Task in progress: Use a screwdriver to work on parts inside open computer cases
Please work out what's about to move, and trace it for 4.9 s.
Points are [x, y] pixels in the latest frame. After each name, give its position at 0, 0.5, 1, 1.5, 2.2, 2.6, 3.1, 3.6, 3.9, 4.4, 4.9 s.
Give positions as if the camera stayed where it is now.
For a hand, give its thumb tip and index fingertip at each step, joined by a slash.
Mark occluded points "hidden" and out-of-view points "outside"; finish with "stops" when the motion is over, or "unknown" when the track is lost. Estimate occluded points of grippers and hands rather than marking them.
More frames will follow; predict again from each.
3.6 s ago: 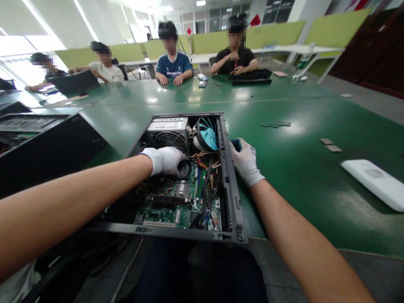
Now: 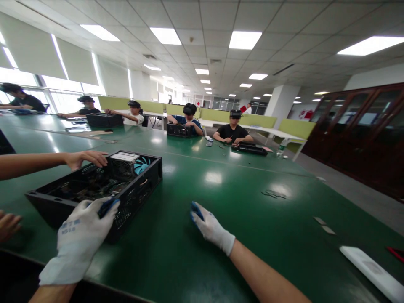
open black computer case with green motherboard: [101, 192] [90, 185] stops
left hand: [115, 201]/[109, 198] [189, 212]/[185, 206] [204, 215]/[201, 209] [204, 216]/[201, 211] [203, 217]/[200, 212] [203, 217]/[200, 213] [201, 217]/[198, 212] [201, 217]/[199, 212] [201, 217]/[198, 212] [201, 218]/[198, 212] [207, 222]/[204, 216]
right hand: [192, 213]/[193, 203] [225, 215]/[223, 209] stops

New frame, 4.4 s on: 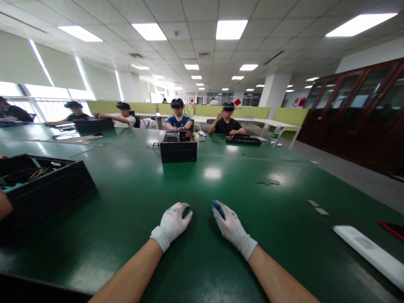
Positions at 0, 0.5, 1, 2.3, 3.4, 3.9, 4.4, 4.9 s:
open black computer case with red graphics card: [179, 147] [179, 147] [179, 147] [179, 171] [194, 232] [202, 236] stops
left hand: [191, 212]/[188, 207] [196, 215]/[194, 210] [198, 218]/[196, 213] [195, 216]/[195, 208] [188, 211]/[195, 204] [183, 216]/[191, 212] [187, 220]/[193, 210] [188, 217]/[191, 211]
right hand: [214, 208]/[214, 202] [214, 209]/[215, 202] [214, 209]/[215, 202] [187, 179]/[195, 174] [232, 296]/[231, 279] [232, 174]/[230, 183] [233, 168]/[232, 178] [233, 168]/[230, 178]

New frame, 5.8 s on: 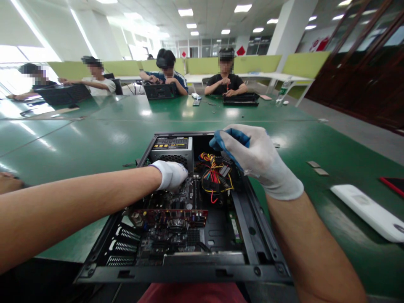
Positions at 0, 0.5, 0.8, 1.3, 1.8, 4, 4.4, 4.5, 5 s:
open black computer case with red graphics card: [186, 212] [186, 212] [186, 212] [186, 212] [186, 212] hidden hidden hidden [48, 191]
left hand: [176, 191]/[181, 184] [175, 192]/[181, 183] [176, 191]/[182, 182] [175, 185]/[182, 178] [174, 191]/[182, 182] [147, 204]/[144, 197] unknown

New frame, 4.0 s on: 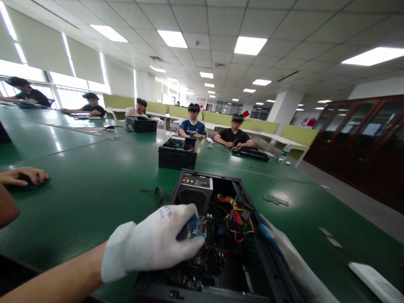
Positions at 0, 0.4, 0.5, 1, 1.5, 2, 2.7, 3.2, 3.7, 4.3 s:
open black computer case with red graphics card: hidden hidden hidden [86, 202] [58, 177] stops
open black computer case with teal fan: [178, 153] [178, 153] [178, 153] [178, 153] [174, 154] [175, 153] [183, 177] [201, 220] [204, 238] [202, 233]
small CPU chips: hidden hidden hidden hidden hidden hidden hidden [157, 220] [147, 246] [148, 246]

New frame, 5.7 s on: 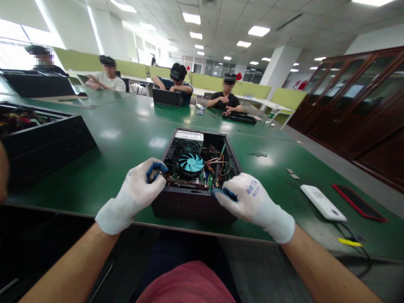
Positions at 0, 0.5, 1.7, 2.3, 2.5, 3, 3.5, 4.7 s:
CPU cooler with teal fan: [191, 163] [191, 163] [191, 163] [191, 163] [191, 163] [189, 162] [204, 156] [214, 145]
right hand: [215, 193]/[231, 200] [216, 192]/[230, 200] [214, 193]/[230, 200] [211, 182]/[219, 182] [202, 176]/[205, 166] [199, 169]/[199, 170] [206, 166]/[211, 165] [214, 150]/[220, 145]

